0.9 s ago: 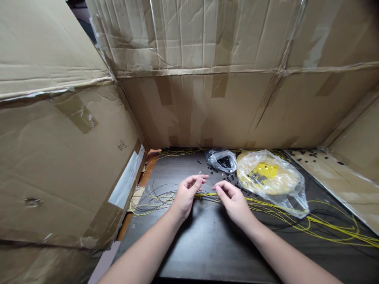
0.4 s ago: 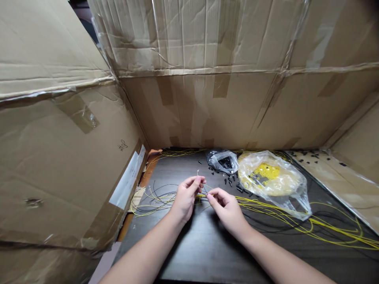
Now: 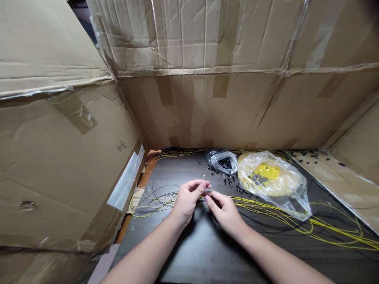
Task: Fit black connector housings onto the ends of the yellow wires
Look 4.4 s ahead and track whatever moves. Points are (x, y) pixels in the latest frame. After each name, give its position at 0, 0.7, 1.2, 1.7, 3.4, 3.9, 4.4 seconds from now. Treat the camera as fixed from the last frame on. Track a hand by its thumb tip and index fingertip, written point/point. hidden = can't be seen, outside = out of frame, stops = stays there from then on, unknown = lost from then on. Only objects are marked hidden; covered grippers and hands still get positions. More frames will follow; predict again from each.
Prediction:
thin yellow wire: (206, 192) (204, 196) (207, 198) (204, 197) (245, 175) (248, 176) (280, 201)
left hand: (208, 184)/(209, 185) (208, 185)/(210, 185) (211, 189)/(210, 186) (207, 185)/(206, 184) (173, 166)/(171, 167) (168, 168)/(166, 171) (181, 168)/(174, 166)
right hand: (206, 199)/(202, 202) (204, 202)/(203, 212) (207, 204)/(209, 213) (206, 207)/(207, 216) (336, 164)/(331, 185) unknown

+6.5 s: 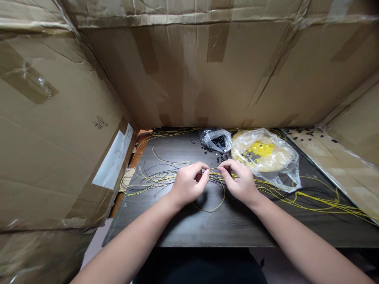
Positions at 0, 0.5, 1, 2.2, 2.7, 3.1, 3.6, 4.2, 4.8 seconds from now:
thin yellow wire: (211, 211) (212, 220) (215, 223) (218, 223) (218, 222) (217, 222) (214, 212) (214, 222) (214, 224)
left hand: (209, 173)/(210, 173) (211, 174)/(214, 175) (216, 176)/(216, 178) (218, 175)/(214, 181) (216, 176)/(211, 182) (214, 176)/(210, 182) (211, 179)/(213, 176) (210, 176)/(210, 178) (214, 176)/(213, 176)
right hand: (220, 169)/(220, 172) (216, 173)/(216, 173) (220, 173)/(219, 174) (224, 175)/(223, 175) (225, 178)/(225, 166) (220, 180)/(218, 171) (218, 174)/(219, 177) (215, 176)/(214, 174) (219, 175)/(215, 174)

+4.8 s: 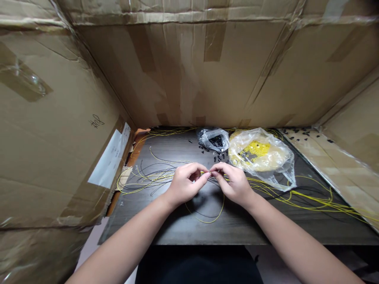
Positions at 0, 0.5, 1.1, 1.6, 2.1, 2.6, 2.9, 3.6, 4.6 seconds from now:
thin yellow wire: (208, 222) (208, 222) (209, 226) (209, 227) (209, 225) (209, 213) (211, 213) (208, 210) (210, 226)
left hand: (209, 176)/(208, 175) (208, 177)/(208, 177) (208, 176)/(207, 179) (209, 176)/(207, 179) (211, 178)/(209, 181) (212, 179)/(212, 183) (210, 177)/(209, 182) (202, 179)/(206, 178) (208, 175)/(203, 180)
right hand: (214, 174)/(211, 173) (214, 175)/(211, 174) (213, 178)/(210, 177) (214, 179)/(211, 170) (216, 178)/(214, 179) (218, 180)/(216, 179) (214, 182)/(211, 176) (210, 176)/(207, 176) (208, 172)/(207, 175)

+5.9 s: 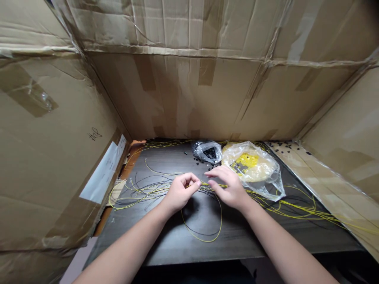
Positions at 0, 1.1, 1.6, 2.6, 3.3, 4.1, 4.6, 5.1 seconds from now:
thin yellow wire: (207, 241) (203, 237) (203, 236) (202, 235) stops
left hand: (202, 182)/(198, 187) (202, 184)/(201, 187) (199, 182)/(199, 186) (203, 188)/(203, 191) (205, 192)/(205, 196) (200, 184)/(201, 187) (201, 188)/(202, 189) (201, 188)/(203, 189)
right hand: (212, 180)/(209, 175) (206, 181)/(206, 182) (204, 184)/(202, 179) (206, 185)/(208, 188) (206, 182)/(212, 194) (206, 184)/(203, 183) (206, 188)/(205, 188) (206, 187)/(206, 189)

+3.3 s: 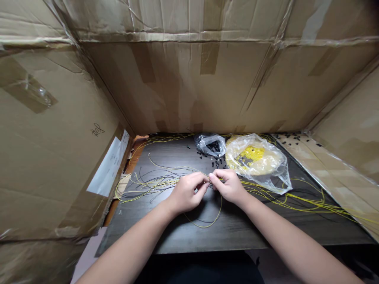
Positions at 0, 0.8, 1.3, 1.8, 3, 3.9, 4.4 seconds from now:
left hand: (209, 185)/(209, 189) (203, 178)/(204, 180) (204, 182)/(205, 183) (204, 181)/(206, 182) (201, 182)/(203, 183) (195, 168)/(195, 169) (199, 170)/(197, 171)
right hand: (210, 176)/(215, 187) (209, 178)/(206, 177) (210, 181)/(208, 181) (210, 180)/(209, 182) (207, 180)/(207, 180) (222, 166)/(220, 161) (218, 166)/(217, 164)

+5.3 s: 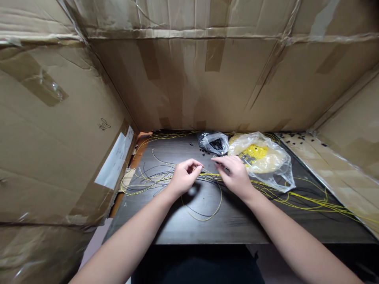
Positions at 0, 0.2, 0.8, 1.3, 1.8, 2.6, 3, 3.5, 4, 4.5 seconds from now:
thin yellow wire: (205, 220) (205, 220) (205, 218) (205, 221) (206, 222) (207, 223) (207, 223) (208, 224) stops
small black connector housing: (213, 161) (206, 166) (209, 170) (210, 178) (211, 178) (212, 173) (212, 171) (212, 170) (214, 173) (214, 174)
left hand: (203, 167)/(202, 169) (204, 169)/(204, 171) (205, 173)/(208, 172) (208, 179)/(208, 179) (209, 179)/(209, 180) (208, 176)/(211, 174) (207, 176)/(211, 173) (210, 178)/(212, 177) (214, 177)/(212, 179) (215, 177)/(213, 179)
right hand: (217, 165)/(212, 161) (211, 171)/(205, 167) (211, 172)/(209, 173) (212, 180)/(210, 182) (215, 179)/(211, 181) (215, 174)/(211, 174) (215, 172)/(212, 171) (216, 174)/(211, 169) (219, 175)/(213, 174) (219, 174)/(213, 176)

